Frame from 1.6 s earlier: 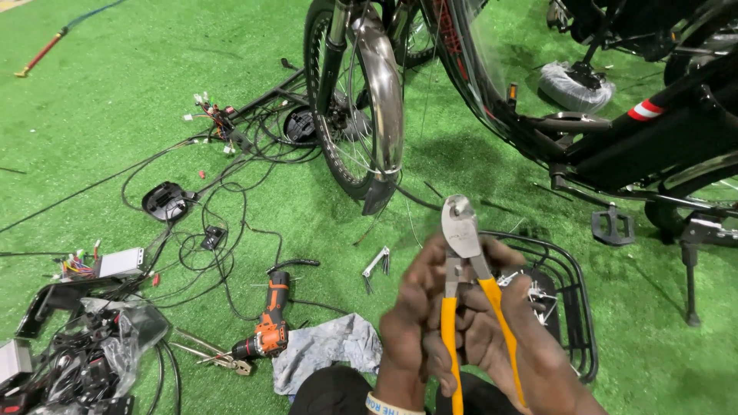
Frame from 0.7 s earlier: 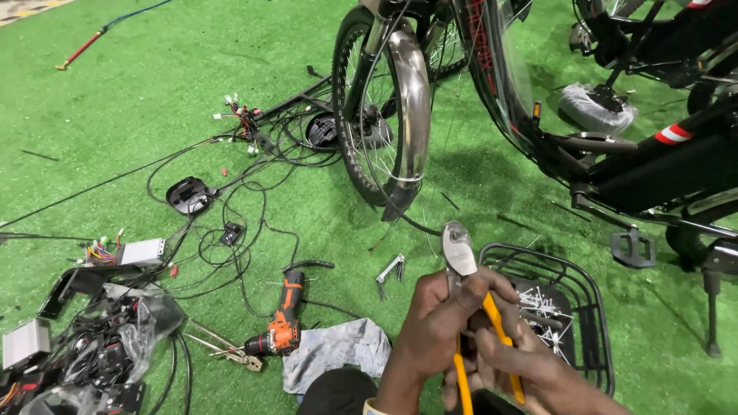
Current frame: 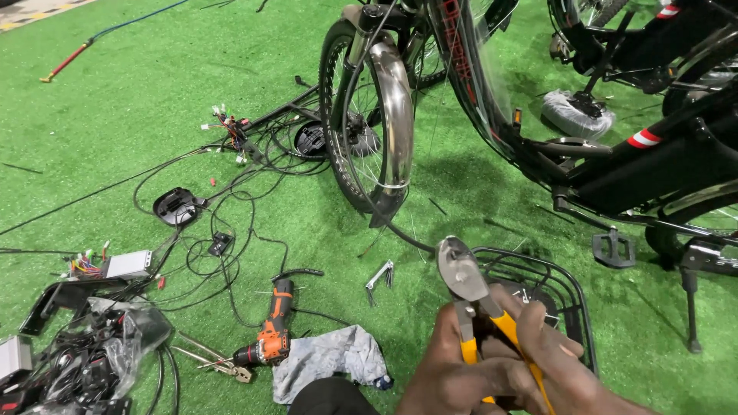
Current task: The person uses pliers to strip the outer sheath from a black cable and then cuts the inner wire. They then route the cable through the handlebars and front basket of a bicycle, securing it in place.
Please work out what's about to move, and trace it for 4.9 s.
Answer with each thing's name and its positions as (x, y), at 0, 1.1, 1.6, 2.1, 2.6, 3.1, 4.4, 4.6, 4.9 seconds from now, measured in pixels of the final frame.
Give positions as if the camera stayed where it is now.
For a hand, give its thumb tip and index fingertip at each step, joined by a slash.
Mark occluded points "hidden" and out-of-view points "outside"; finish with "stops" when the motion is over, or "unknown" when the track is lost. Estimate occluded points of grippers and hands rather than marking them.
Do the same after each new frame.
yellow-handled cutting pliers: (477, 314) (506, 308) (519, 319) (520, 307) (511, 296) (529, 307) (552, 338) (564, 333) (556, 331)
black cable housing: (411, 240) (428, 225) (428, 234) (447, 229) (443, 231) (455, 226) (422, 213) (422, 212) (412, 218)
left hand: (532, 371)/(532, 322) (471, 245)/(473, 244) (469, 248)/(479, 259) (507, 260)/(518, 271) (494, 257)/(506, 306) (507, 272)/(505, 290) (505, 269)/(504, 270) (509, 266)/(508, 266) (496, 260)/(499, 257)
right hand: (534, 301)/(454, 286) (502, 319)/(480, 346) (504, 359)/(485, 371) (516, 321)/(519, 320) (502, 314)/(507, 321) (521, 323)/(525, 336) (572, 405)/(565, 391) (591, 412)/(541, 329) (531, 396)/(526, 305)

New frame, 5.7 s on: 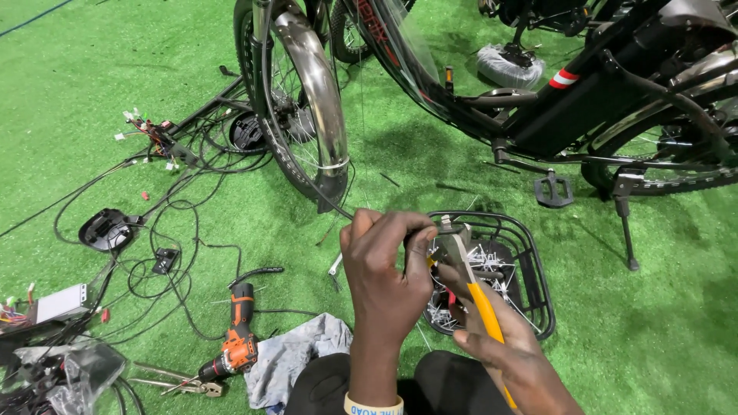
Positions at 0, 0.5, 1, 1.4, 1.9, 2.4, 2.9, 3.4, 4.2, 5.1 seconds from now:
yellow-handled cutting pliers: (466, 278) (478, 287) (467, 285) (466, 283) (470, 283) (464, 282) (467, 277) (467, 277) (470, 280) (447, 267)
right hand: (456, 338)/(442, 271) (467, 352)/(456, 312) (461, 331)/(450, 298) (457, 323)/(451, 305) (458, 321)/(448, 305) (470, 303)/(450, 287) (465, 299)/(461, 324) (458, 297)/(456, 267) (439, 313)/(454, 297) (441, 278)/(437, 285)

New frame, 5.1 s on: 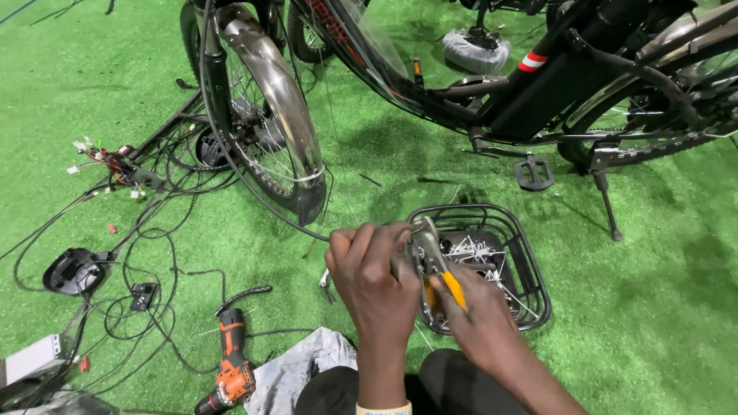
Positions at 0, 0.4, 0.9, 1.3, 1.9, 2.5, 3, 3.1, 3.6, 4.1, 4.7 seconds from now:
yellow-handled cutting pliers: (439, 271) (438, 264) (447, 265) (479, 225) (458, 222) (429, 234) (393, 265) (421, 242) (431, 234) (432, 236) (425, 251)
black cable housing: (294, 225) (306, 209) (296, 211) (306, 213) (319, 214) (333, 204) (307, 197) (317, 203) (307, 197) (307, 196) (316, 194)
left hand: (397, 239)/(403, 227) (394, 224)/(408, 226) (381, 243)/(397, 242) (404, 257)/(406, 252) (403, 275)/(411, 272) (378, 287)/(393, 285) (345, 279)/(357, 272) (340, 281)/(352, 273) (354, 278)/(369, 270) (354, 278)/(369, 273) (373, 273)/(386, 281)
right hand: (434, 283)/(431, 290) (435, 299)/(423, 259) (454, 304)/(429, 265) (458, 269)/(445, 263) (452, 277)/(443, 285) (421, 306)/(417, 314) (394, 334)/(386, 336) (393, 311)/(390, 299) (383, 307)/(390, 288) (381, 309)/(386, 292) (393, 308)/(399, 291)

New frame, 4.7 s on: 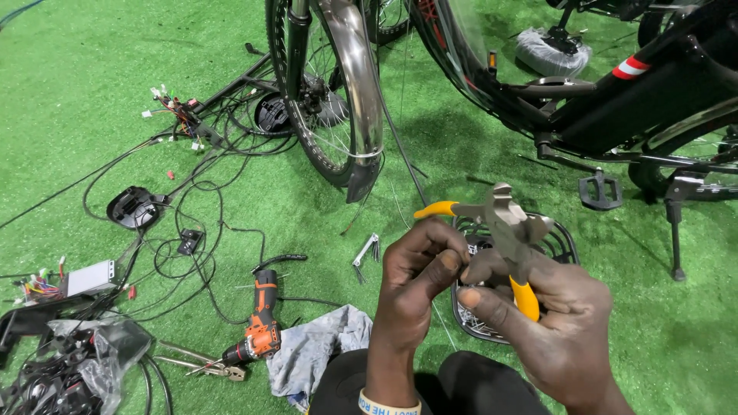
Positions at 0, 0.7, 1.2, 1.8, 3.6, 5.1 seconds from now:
yellow-handled cutting pliers: (510, 240) (498, 219) (486, 232) (424, 249) (440, 307) (440, 307)
black cable housing: (407, 163) (375, 183) (343, 193) (355, 205) (126, 172) (130, 52)
left hand: (456, 252)/(462, 264) (437, 234)/(443, 237) (410, 227)/(411, 225) (370, 224)/(350, 219) unknown
right hand: (463, 293)/(472, 277) (481, 257)/(461, 243) (481, 208)/(462, 207) (414, 275)/(413, 264) unknown

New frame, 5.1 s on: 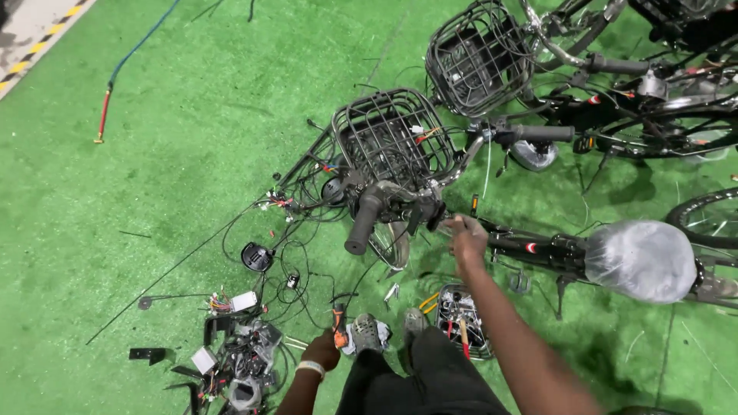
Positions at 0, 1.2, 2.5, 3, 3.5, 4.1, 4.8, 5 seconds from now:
black cable housing: (355, 288) (379, 257) (391, 219) (413, 171) (417, 149) (457, 147) (359, 127) (345, 130)
thin silver inner wire: (487, 173) (421, 143) (415, 124) (422, 129) (444, 125) (513, 116) (428, 158) (458, 157)
left hand: (330, 350)/(335, 335) (374, 262)/(366, 266) (406, 239)/(410, 237) (417, 181)/(414, 169) (422, 168)/(413, 147) (458, 163)/(464, 170) (368, 113)/(383, 117) (352, 114)/(363, 118)
right hand: (456, 219)/(458, 215) (437, 209)/(433, 211) (416, 167)/(404, 166) (418, 172)/(409, 178) (438, 130)/(427, 145) (518, 109)/(507, 109) (500, 174)/(490, 176) (593, 169)/(574, 187)

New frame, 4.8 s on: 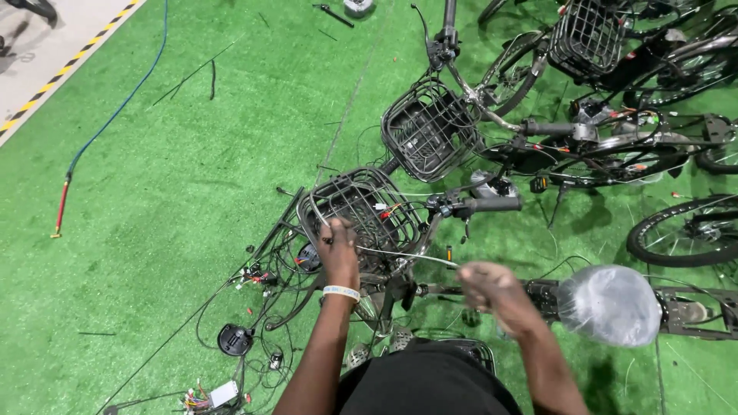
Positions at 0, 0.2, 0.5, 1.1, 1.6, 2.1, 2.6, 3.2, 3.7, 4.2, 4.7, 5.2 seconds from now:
black cable housing: (327, 236) (315, 237) (316, 235) (394, 221) (414, 243) (417, 243) (409, 234) (420, 238) (419, 232) (421, 238) (411, 236) (425, 237)
thin silver inner wire: (398, 254) (426, 246) (430, 246) (479, 160) (459, 149) (437, 179) (465, 193) (495, 173) (469, 177) (482, 180) (479, 166) (536, 192)
left hand: (335, 222)/(349, 224) (320, 220)/(331, 223) (322, 218)/(333, 218) (386, 225)/(398, 229) (422, 240)/(431, 254) (424, 241)/(435, 238) (409, 236)/(415, 227) (416, 242)/(422, 234) (415, 237)/(421, 230) (412, 241)/(418, 233) stops
right hand: (466, 272)/(457, 272) (548, 255)/(535, 271) (555, 261)/(555, 268) (468, 195)/(467, 185) (434, 221)/(436, 214) (418, 225)/(424, 225) (418, 226)/(425, 227) (454, 197)/(449, 197) (424, 225)/(420, 227) (454, 200)/(449, 198) (419, 227)/(415, 219) (446, 209)/(441, 207)

